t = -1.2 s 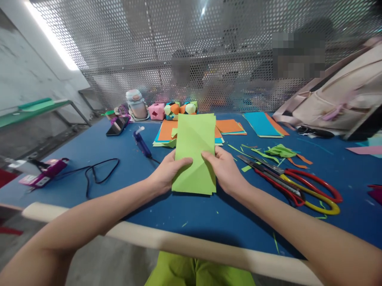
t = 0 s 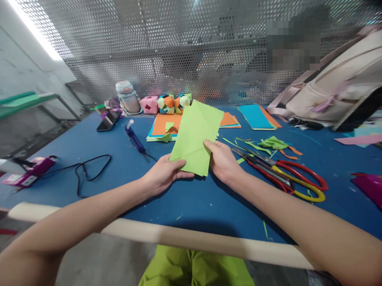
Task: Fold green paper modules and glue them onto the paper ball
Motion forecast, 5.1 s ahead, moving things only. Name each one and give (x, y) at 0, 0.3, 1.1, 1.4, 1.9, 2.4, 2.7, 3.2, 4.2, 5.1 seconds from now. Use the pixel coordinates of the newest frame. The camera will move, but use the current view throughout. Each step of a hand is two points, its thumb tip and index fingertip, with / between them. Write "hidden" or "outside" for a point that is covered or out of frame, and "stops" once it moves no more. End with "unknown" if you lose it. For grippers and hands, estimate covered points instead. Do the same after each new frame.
lime green paper sheets: (196, 138) (199, 137) (198, 143) (197, 143) (193, 139) (198, 165) (200, 170) (202, 185) (207, 160) (202, 158)
left hand: (189, 162)/(193, 154) (189, 165)/(189, 155) (192, 167)/(194, 160) (193, 170)/(195, 162) (190, 166)/(192, 158) (192, 165)/(194, 163) (191, 167)/(196, 159) (186, 163)/(188, 161) (190, 158)/(194, 161) (189, 160)/(188, 164)
right hand: (203, 139)/(200, 140) (207, 135)/(208, 134) (206, 135)/(209, 138) (206, 135)/(208, 138) (203, 136)/(204, 138) (206, 161)/(207, 162) (208, 166)/(205, 161) (213, 169)/(211, 167) (223, 156)/(220, 153) (226, 152)/(219, 145)

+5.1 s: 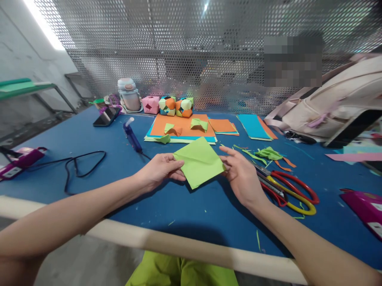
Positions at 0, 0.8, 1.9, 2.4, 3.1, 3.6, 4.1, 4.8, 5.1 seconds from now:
lime green paper sheets: (199, 162) (201, 171) (204, 173) (200, 172) (193, 158) (189, 165) (186, 181) stops
red and black utility knife: (266, 177) (266, 177) (266, 177) (266, 177) (266, 177) (262, 176) (259, 176) (249, 177) (258, 182)
left hand: (186, 164)/(185, 167) (186, 164)/(183, 165) (193, 164)/(187, 170) (191, 161)/(180, 166) (183, 152)/(176, 156) (182, 161)/(175, 164) (182, 169)/(183, 175) (183, 173)/(189, 165) (182, 171)/(185, 166)
right hand: (224, 158)/(217, 151) (210, 164)/(213, 175) (223, 158)/(220, 169) (225, 153)/(219, 166) (200, 175)/(207, 184) (233, 157)/(231, 160) (260, 185)/(257, 180) (255, 185)/(245, 175) (258, 190)/(248, 180)

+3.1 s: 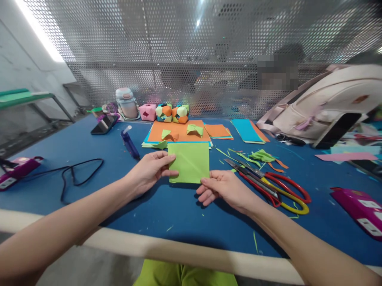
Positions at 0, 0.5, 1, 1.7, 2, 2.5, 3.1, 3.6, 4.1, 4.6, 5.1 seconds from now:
lime green paper sheets: (189, 162) (186, 170) (183, 186) (185, 188) (184, 187) (185, 187) (194, 190) (189, 192) (187, 192) (185, 194) (185, 195)
red and black utility knife: (258, 180) (255, 179) (253, 178) (242, 179) (250, 183) (240, 198) (237, 206) (233, 208) (231, 213) (229, 218) (230, 222)
left hand: (179, 157)/(173, 161) (178, 166)/(172, 168) (179, 173)/(180, 179) (180, 177)/(186, 169) (179, 175)/(182, 170) (181, 175)/(184, 170) (194, 204)/(205, 196) (192, 198)/(204, 197) stops
right hand: (196, 179)/(203, 188) (226, 160)/(225, 164) (255, 188)/(252, 182) (249, 187)/(239, 177) (252, 191)/(242, 182) (246, 205)/(232, 198) (244, 211)/(232, 207) (246, 216)/(233, 209) (250, 226)/(234, 212) (256, 242)/(237, 220) (257, 247)/(239, 226)

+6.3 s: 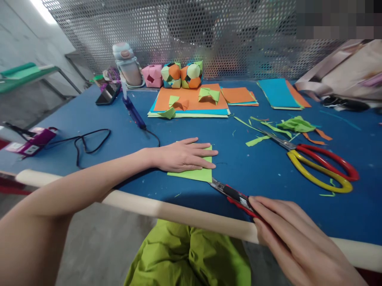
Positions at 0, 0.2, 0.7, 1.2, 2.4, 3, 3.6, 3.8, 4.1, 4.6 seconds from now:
lime green paper sheets: (193, 165) (193, 165) (193, 165) (193, 165) hidden hidden (192, 164) (193, 164) (193, 164) (190, 157)
red and black utility knife: (240, 199) (237, 199) (237, 200) (236, 200) (236, 204) (234, 205) (229, 204) (231, 206) (239, 204) (247, 192)
right hand: (269, 237)/(246, 225) (267, 238)/(245, 226) (267, 240)/(242, 226) (262, 237)/(239, 219) (261, 236)/(238, 217) (255, 235)/(233, 216) (250, 229)/(234, 208) (251, 233)/(230, 213) (263, 238)/(241, 219) (263, 213)/(252, 193)

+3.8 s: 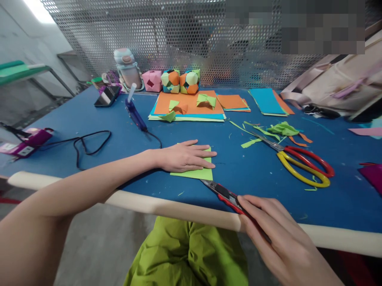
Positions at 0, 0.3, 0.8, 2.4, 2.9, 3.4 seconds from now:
red and black utility knife: (231, 199) (237, 199) (245, 187) hidden hidden (246, 191)
right hand: (250, 222)/(231, 206) (260, 227)/(240, 211) (259, 204)/(249, 187) unknown

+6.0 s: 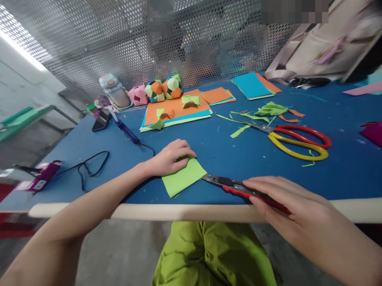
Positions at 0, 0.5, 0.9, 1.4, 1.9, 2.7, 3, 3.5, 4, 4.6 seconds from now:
red and black utility knife: (240, 188) (235, 191) (233, 193) (227, 195) (222, 197) (218, 195) (216, 195) (216, 198) (213, 198) (210, 198)
left hand: (189, 158)/(197, 158) (190, 163)/(196, 165) (192, 172)/(200, 168) stops
right hand: (255, 196)/(242, 187) (250, 199)/(238, 191) (248, 204)/(238, 193) (244, 208)/(233, 195) (239, 208)/(226, 199) (235, 206)/(221, 195) (234, 207)/(220, 196) (232, 206)/(218, 197) (228, 205)/(215, 199) (225, 203)/(213, 197)

